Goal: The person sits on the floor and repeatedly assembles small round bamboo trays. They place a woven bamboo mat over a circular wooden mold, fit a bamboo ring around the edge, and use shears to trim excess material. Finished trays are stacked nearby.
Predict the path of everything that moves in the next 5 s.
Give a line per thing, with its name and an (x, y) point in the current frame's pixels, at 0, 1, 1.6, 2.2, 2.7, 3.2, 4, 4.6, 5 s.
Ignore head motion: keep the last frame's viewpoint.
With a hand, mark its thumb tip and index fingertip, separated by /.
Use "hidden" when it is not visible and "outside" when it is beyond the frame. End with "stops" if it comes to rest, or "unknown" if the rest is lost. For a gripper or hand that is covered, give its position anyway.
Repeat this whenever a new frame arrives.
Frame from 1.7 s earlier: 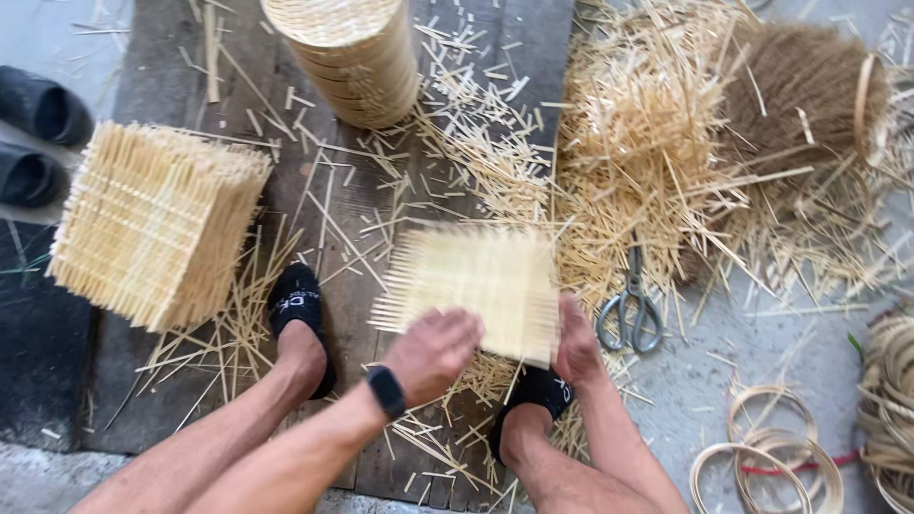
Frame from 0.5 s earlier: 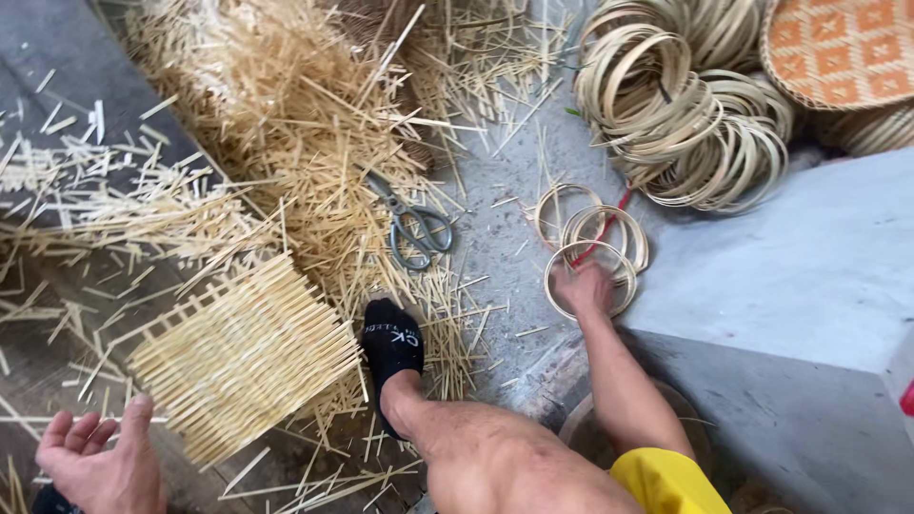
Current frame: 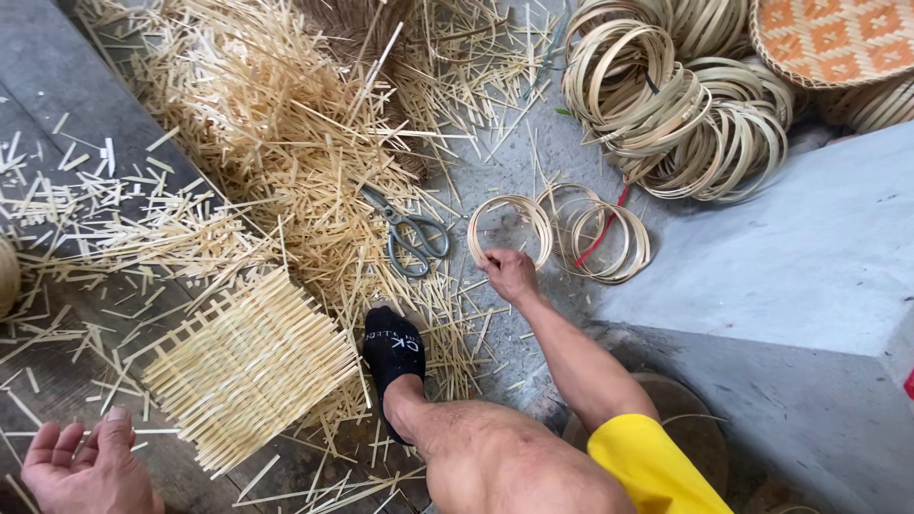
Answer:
bamboo ring: (510, 234) (431, 277) (419, 270) (342, 328) outside outside outside (152, 392) (170, 382)
bamboo ring: (511, 234) (453, 262) (497, 254) (478, 245) stops
bamboo ring: (511, 234) (449, 262) (492, 257) (498, 237) stops
left hand: (116, 415)/(50, 431) (439, 288)/(442, 281) (426, 290)/(426, 273) (352, 307)/(356, 291) (134, 311)/(233, 353) (33, 376)/(134, 417) (92, 369)/(116, 394) (173, 381)/(167, 381) (193, 381)/(183, 379)
right hand: (478, 263)/(482, 260) (456, 310)/(450, 301) (478, 294)/(473, 284) (373, 305)/(370, 275) (226, 371)/(195, 364) (134, 410)/(105, 403) (196, 284)/(243, 305) (270, 310)/(273, 298) (276, 310)/(277, 301)

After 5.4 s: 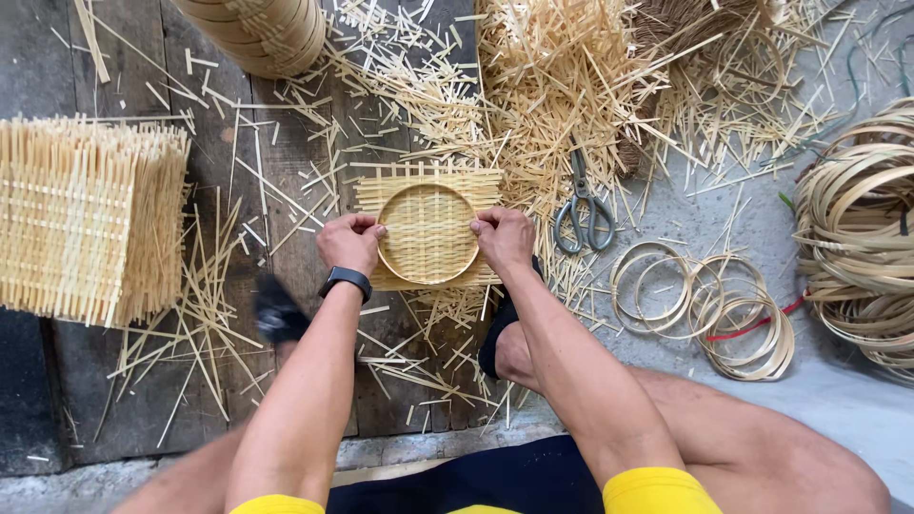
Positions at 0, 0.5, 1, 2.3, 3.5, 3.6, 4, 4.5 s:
woven bamboo mat: (427, 228) (427, 228) (427, 228) (442, 237) (427, 248) (432, 247) (431, 248) (456, 240)
bamboo ring: (427, 234) (430, 242) (427, 241) (443, 248) (428, 254) (433, 253) (432, 254) (453, 239)
left hand: (379, 228)/(372, 221) (383, 240)/(375, 232) (380, 239)/(374, 231) (431, 189)/(428, 194) (375, 204)/(367, 215) (380, 219)/(376, 225) (388, 217)/(389, 225) (449, 217)/(441, 194)
right hand: (475, 222)/(477, 217) (477, 230)/(482, 223) (474, 227)/(481, 221) (445, 196)/(440, 193) (400, 194)/(414, 202) (391, 202)/(408, 201) (392, 194)/(410, 204) (621, 158)/(639, 158)

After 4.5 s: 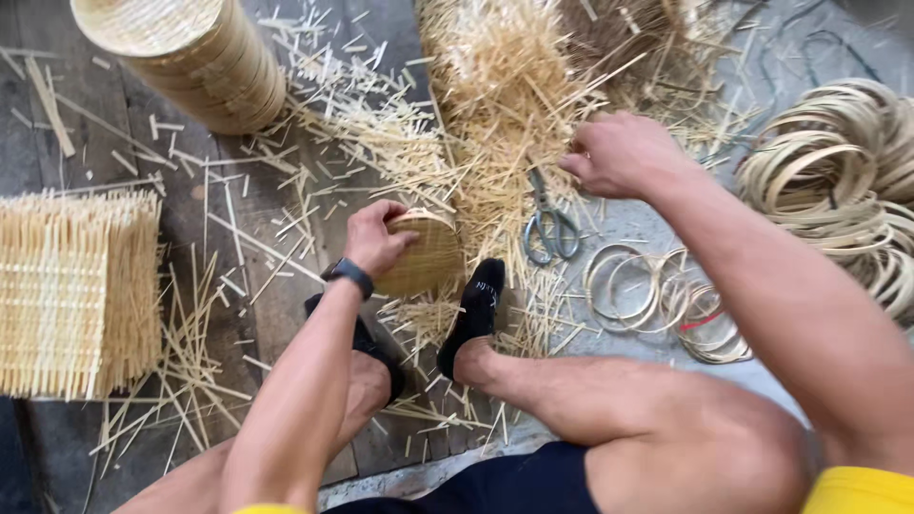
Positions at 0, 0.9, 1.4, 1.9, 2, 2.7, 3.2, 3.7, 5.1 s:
woven bamboo mat: (418, 254) (407, 222) (424, 229) (417, 233) stops
bamboo ring: (418, 254) (406, 224) (424, 231) (417, 235) stops
metal shears: (546, 217) (545, 220) (485, 224) (496, 224) (503, 222) (491, 215) (499, 209) (491, 214) (486, 210)
round wooden mold: (418, 260) (409, 225) (425, 231) (419, 235) (423, 234) (422, 243) stops
left hand: (412, 234)/(402, 213) (426, 254)/(388, 193) (457, 243)/(394, 205) (447, 258)/(412, 199) (443, 259)/(417, 199) (429, 278)/(436, 212) (444, 275)/(424, 207) (444, 271)/(423, 208) (449, 263)/(427, 212)
right hand: (560, 163)/(578, 161) (532, 244)/(543, 257) (501, 242)/(519, 235) (522, 233)/(525, 226) (524, 233)/(529, 225) (510, 225)/(522, 222) (520, 225)/(532, 220) (513, 228)/(519, 222) (511, 225)/(517, 219)

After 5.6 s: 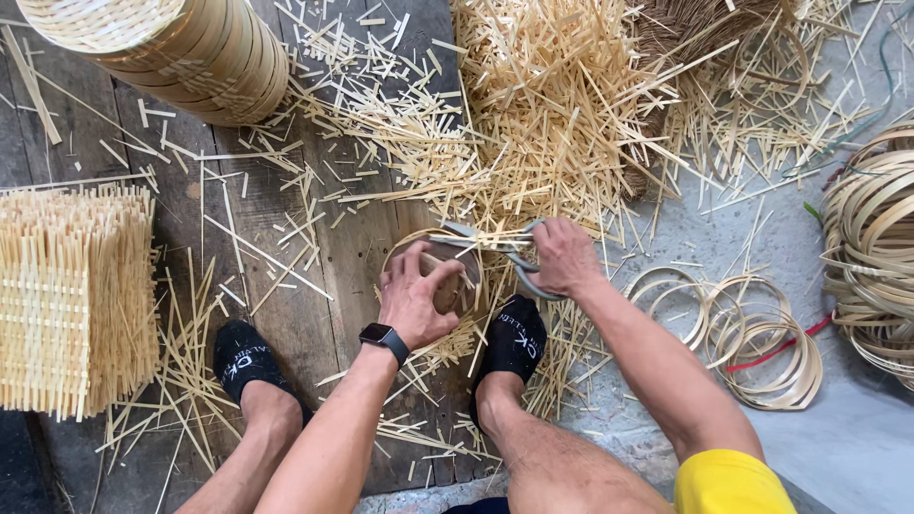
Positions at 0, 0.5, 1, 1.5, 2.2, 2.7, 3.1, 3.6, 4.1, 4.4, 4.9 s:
woven bamboo mat: (431, 276) (435, 278) (446, 296) (437, 297) (433, 282) (444, 271) (441, 275) (458, 253) (453, 256) (455, 247) (438, 250)
bamboo ring: (431, 276) (435, 278) (446, 296) (437, 297) (433, 279) (444, 269) (441, 275) (458, 251) (453, 255) (455, 246) (438, 247)
metal shears: (507, 244) (545, 226) (563, 214) stops
round wooden mold: (433, 278) (435, 280) (444, 310) (436, 300) (437, 308) (448, 293) (446, 296) (459, 276) (455, 280) (460, 268) (450, 267)
left hand: (451, 321)/(460, 269) (440, 272)/(407, 221) (447, 266)/(440, 252) (400, 250)/(384, 240) (417, 296)/(417, 266) (420, 295)/(412, 260) (427, 285)/(429, 255) (434, 274)/(430, 236) (436, 264)/(436, 236) (438, 267)/(430, 244) (423, 240)/(421, 237)
right hand: (525, 260)/(544, 239) (551, 244)/(569, 248) (480, 285)/(482, 275) (502, 267)/(510, 260) (443, 289)/(427, 255) (462, 282)/(449, 260) (457, 288)/(437, 244) (474, 271)/(472, 242) (469, 260)/(459, 229) (466, 267)/(498, 208) (421, 298)/(468, 255)

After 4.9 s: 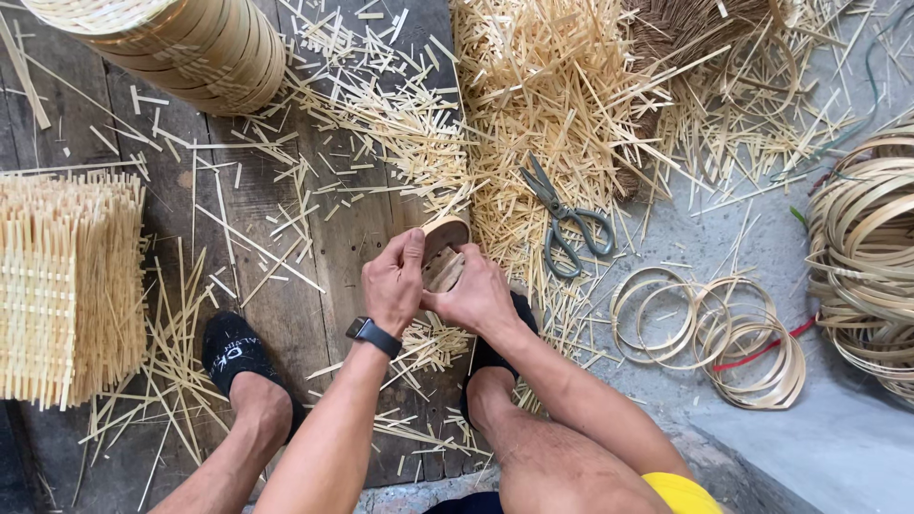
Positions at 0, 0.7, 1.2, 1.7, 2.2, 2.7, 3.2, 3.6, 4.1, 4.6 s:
woven bamboo mat: (433, 246) (415, 248) (320, 264) (369, 259) (419, 264) (416, 258) outside outside outside outside
bamboo ring: (433, 243) (410, 245) (320, 264) (369, 259) (419, 264) (416, 258) outside outside outside outside
round wooden mold: (444, 263) (432, 277) (410, 262) (446, 277) (433, 274) (419, 270) (403, 266) stops
left hand: (417, 235)/(415, 232) (378, 231)/(384, 236) (249, 243)/(273, 243) (299, 255)/(314, 249) (358, 269)/(357, 259) (373, 308)/(406, 290) outside outside (168, 201)/(63, 141) (88, 319)/(24, 296)
right hand: (415, 293)/(463, 251) (432, 303)/(461, 259) (441, 283)/(449, 234) (482, 272)/(481, 251) (487, 290)/(483, 279) (487, 287)/(483, 280) (485, 286)/(482, 274) (484, 287)/(482, 274) (459, 274)/(454, 279) (453, 288)/(447, 301)

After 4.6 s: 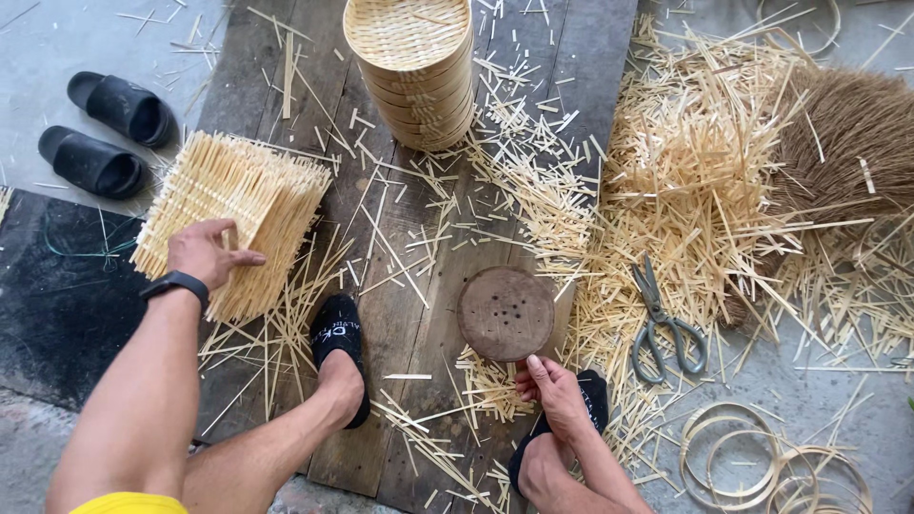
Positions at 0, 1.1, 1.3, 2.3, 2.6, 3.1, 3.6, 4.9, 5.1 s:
bamboo ring: (728, 454) (728, 454) (728, 454) (728, 454) (728, 454) (728, 454) (728, 454) (561, 432) (552, 359)
woven bamboo mat: (207, 211) (374, 217) (507, 309) stops
left hand: (257, 258)/(227, 224) (364, 259)/(390, 240) (476, 356)/(523, 337) (480, 347)/(512, 312) (481, 358)/(511, 324) (483, 362)/(512, 331) (505, 354)/(518, 307) (533, 279)/(529, 358) (506, 270)/(527, 313)
right hand: (532, 359)/(519, 370) (585, 343)/(555, 340) (571, 328)/(561, 323) (551, 325)/(562, 313) (549, 326)/(563, 311) (582, 350)/(604, 340) outside (542, 371)/(545, 362) (600, 319)/(590, 301)

